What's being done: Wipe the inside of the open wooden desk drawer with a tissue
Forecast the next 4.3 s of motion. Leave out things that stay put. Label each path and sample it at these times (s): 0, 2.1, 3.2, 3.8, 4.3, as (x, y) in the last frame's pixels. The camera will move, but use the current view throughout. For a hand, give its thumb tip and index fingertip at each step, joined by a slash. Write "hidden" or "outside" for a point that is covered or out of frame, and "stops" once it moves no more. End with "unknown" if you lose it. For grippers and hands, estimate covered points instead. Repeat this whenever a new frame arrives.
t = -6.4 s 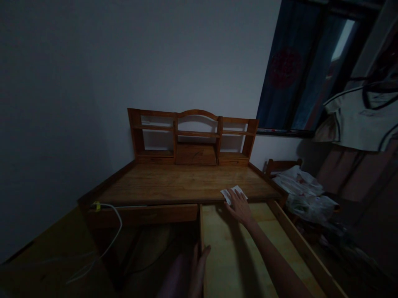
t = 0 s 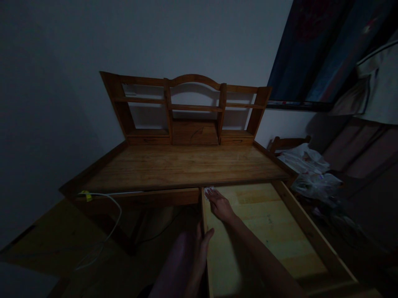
white tissue: (210, 191) (209, 195) (209, 194) (218, 192) (218, 193)
right hand: (214, 203)/(204, 192) (210, 204)/(208, 190) (212, 201)/(209, 190) (215, 198)/(212, 187) (211, 202)/(213, 187)

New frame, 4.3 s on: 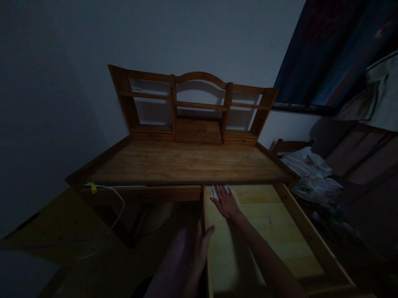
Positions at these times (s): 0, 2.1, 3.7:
white tissue: (220, 191) (213, 192) (256, 197)
right hand: (213, 200)/(215, 186) (211, 208)/(207, 194) (255, 205)/(253, 192)

